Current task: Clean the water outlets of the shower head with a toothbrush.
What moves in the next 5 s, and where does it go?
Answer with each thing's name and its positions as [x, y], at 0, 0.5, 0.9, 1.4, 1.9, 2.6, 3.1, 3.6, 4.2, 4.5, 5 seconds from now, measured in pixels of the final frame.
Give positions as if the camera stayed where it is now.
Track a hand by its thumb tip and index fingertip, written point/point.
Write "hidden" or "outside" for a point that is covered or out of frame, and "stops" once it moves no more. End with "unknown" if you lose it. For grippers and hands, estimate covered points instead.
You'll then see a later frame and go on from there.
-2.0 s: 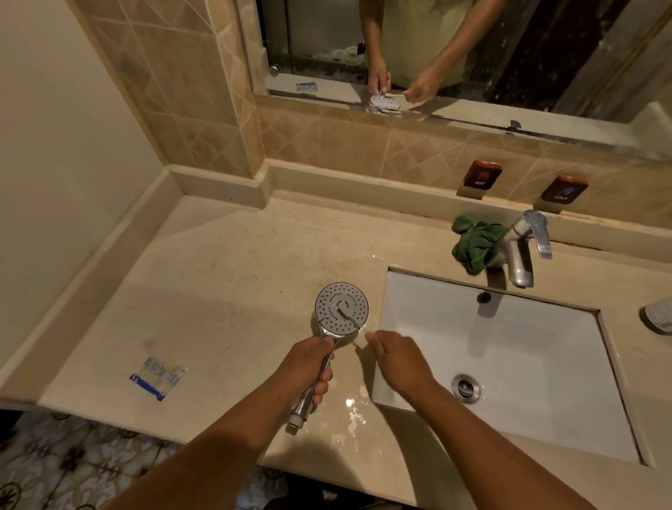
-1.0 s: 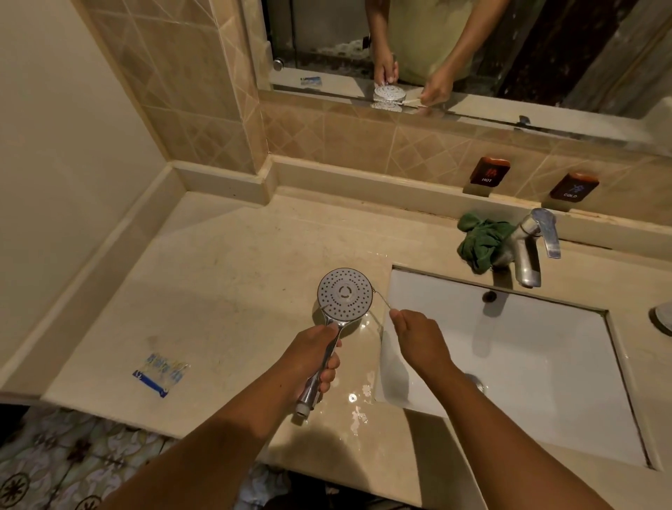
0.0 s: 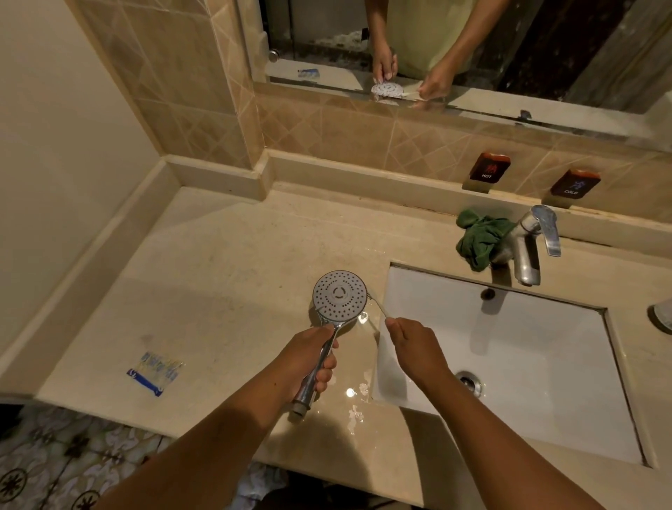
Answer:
chrome handheld shower head: [332, 321] [330, 328] [329, 327] [332, 333] [330, 340] [331, 347] [336, 348] [330, 357] [326, 357] [325, 359] [320, 353]
clear toothbrush with dark bristles: [384, 314] [369, 334] [383, 317] [380, 326] [357, 351] [352, 359] [385, 318] [365, 340] [343, 354] [368, 319] [336, 352]
left hand: [332, 329]/[340, 350] [333, 335]/[336, 355] [333, 335]/[336, 356] [336, 341]/[340, 362] [332, 345]/[335, 365] [331, 350]/[334, 372] [335, 352]/[335, 374] [329, 358]/[328, 380] [324, 362]/[324, 383] [324, 362]/[322, 382] [320, 354]/[322, 377]
right hand: [388, 318]/[389, 342] [371, 335]/[374, 360] [386, 319]/[385, 345] [382, 329]/[380, 352] [361, 352]/[363, 378] [354, 358]/[359, 384] [386, 317]/[389, 342] [365, 336]/[369, 361] [344, 348]/[345, 367] [368, 318]/[369, 343] [335, 348]/[335, 364]

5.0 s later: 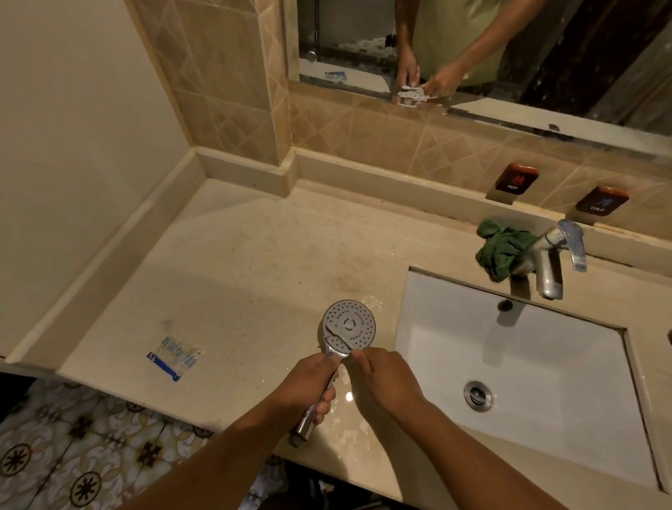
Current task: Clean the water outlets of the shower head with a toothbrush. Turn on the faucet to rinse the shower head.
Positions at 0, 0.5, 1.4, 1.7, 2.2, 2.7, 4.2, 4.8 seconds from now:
chrome handheld shower head: [338, 350] [314, 336] [289, 340] [319, 333] [434, 330] [504, 343] [512, 351] [507, 347]
clear toothbrush with dark bristles: [354, 351] [378, 314] [352, 304] [356, 308] stops
chrome faucet lever: [575, 244] [575, 244] [575, 244] [575, 244] [575, 244] [566, 236] [551, 232] [550, 232]
left hand: [338, 352]/[338, 375] [315, 338]/[317, 359] [291, 342]/[292, 363] [319, 335]/[321, 355] [436, 330]/[433, 349] [504, 346]/[508, 364] [519, 360]/[512, 372] [511, 353]/[511, 362]
right hand: [354, 347]/[351, 363] [382, 312]/[380, 330] [356, 305]/[358, 306] [375, 305]/[380, 298] [516, 272]/[519, 264] [548, 244]/[562, 220] [539, 242]/[548, 222] [538, 242]/[548, 222]

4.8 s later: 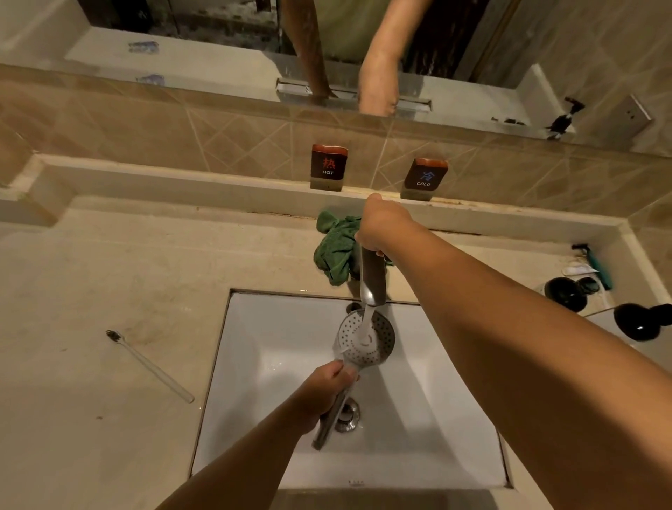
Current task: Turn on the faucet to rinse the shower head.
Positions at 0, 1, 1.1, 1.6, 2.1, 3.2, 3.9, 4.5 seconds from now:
chrome handheld shower head: [354, 362] [343, 379] [340, 380] [344, 367] [351, 362] [343, 374] [325, 374] [305, 333]
chrome faucet lever: [375, 221] [376, 221] [377, 222] [377, 221] [378, 221] [378, 223] [379, 229] [383, 241]
left hand: [356, 370]/[361, 378] [348, 392]/[348, 402] [346, 392]/[346, 401] [349, 376]/[348, 386] [362, 366]/[355, 385] [354, 375]/[346, 399] [332, 372]/[330, 396] [310, 339]/[304, 354]
right hand: [360, 236]/[371, 209] [359, 235]/[374, 210] [359, 235]/[374, 210] [359, 235]/[372, 208] [360, 234]/[372, 209] [359, 232]/[372, 209] [365, 225]/[381, 209] [333, 359]/[338, 342]

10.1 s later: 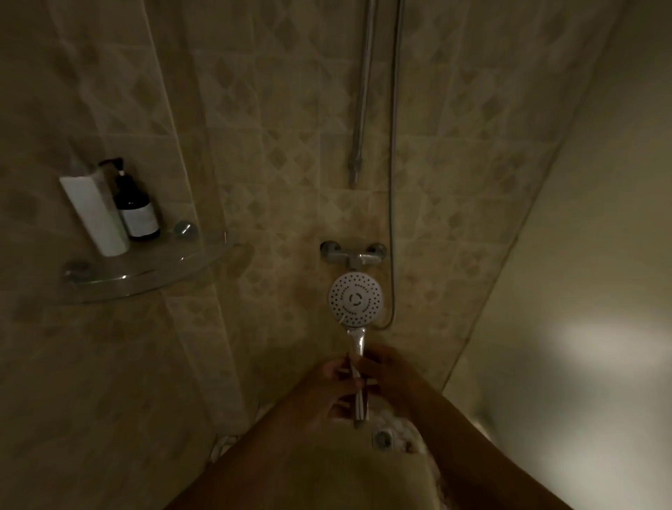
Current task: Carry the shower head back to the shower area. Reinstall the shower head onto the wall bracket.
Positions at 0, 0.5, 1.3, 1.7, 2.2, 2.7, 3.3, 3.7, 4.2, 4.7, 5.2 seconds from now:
chrome handheld shower head: [357, 327] [351, 243] [418, 90] [448, 10] outside outside outside outside [431, 39] [397, 126] [385, 158]
flexible metal shower hose: [392, 174] [392, 174] [392, 174] [383, 97] [382, 56] [389, 43] [394, 69] [389, 127] [363, 216] [349, 291] [353, 319]
left hand: [364, 381]/[365, 367] [351, 282]/[355, 272] [413, 149]/[415, 143] [409, 65]/[413, 61] outside outside outside [444, 23]/[444, 37] [403, 131]/[399, 135] [382, 204]/[379, 212] [380, 230]/[376, 238]
right hand: [353, 355]/[345, 360] [342, 262]/[341, 269] [409, 117]/[404, 118] [432, 45]/[428, 42] outside outside outside [455, 11]/[448, 13] [421, 68]/[416, 68] [386, 147]/[383, 145] [376, 177]/[372, 177]

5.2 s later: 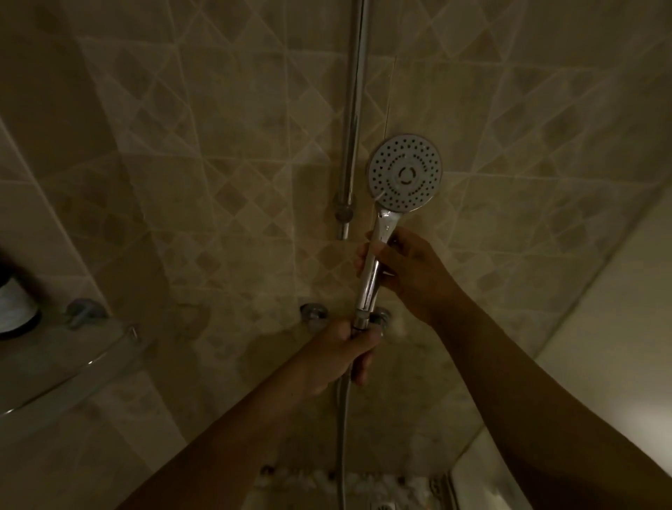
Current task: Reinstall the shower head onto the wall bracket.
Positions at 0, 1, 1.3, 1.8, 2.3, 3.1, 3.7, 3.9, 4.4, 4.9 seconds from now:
chrome handheld shower head: [390, 213] [382, 259] [371, 260] [389, 256] [397, 236] [417, 247] [399, 249] [419, 241] [404, 259] [418, 241]
flexible metal shower hose: [343, 415] [351, 456] [347, 448] [339, 436] [362, 438] [364, 449] [363, 443] [372, 439] [364, 449] [384, 444]
left hand: [380, 331]/[373, 350] [363, 362]/[373, 380] [369, 361]/[373, 376] [373, 349]/[373, 363] [377, 341]/[394, 357] [383, 355]/[402, 373] [381, 349]/[389, 364] [387, 349]/[405, 365] [396, 355]/[400, 369] [398, 352]/[416, 369]
right hand: [374, 244]/[367, 241] [364, 289]/[361, 279] [355, 294]/[353, 283] [366, 286]/[366, 278] [390, 261]/[361, 257] [404, 262]/[353, 251] [377, 271]/[363, 282] [395, 264]/[347, 263] [376, 279]/[376, 296] [413, 250]/[360, 250]

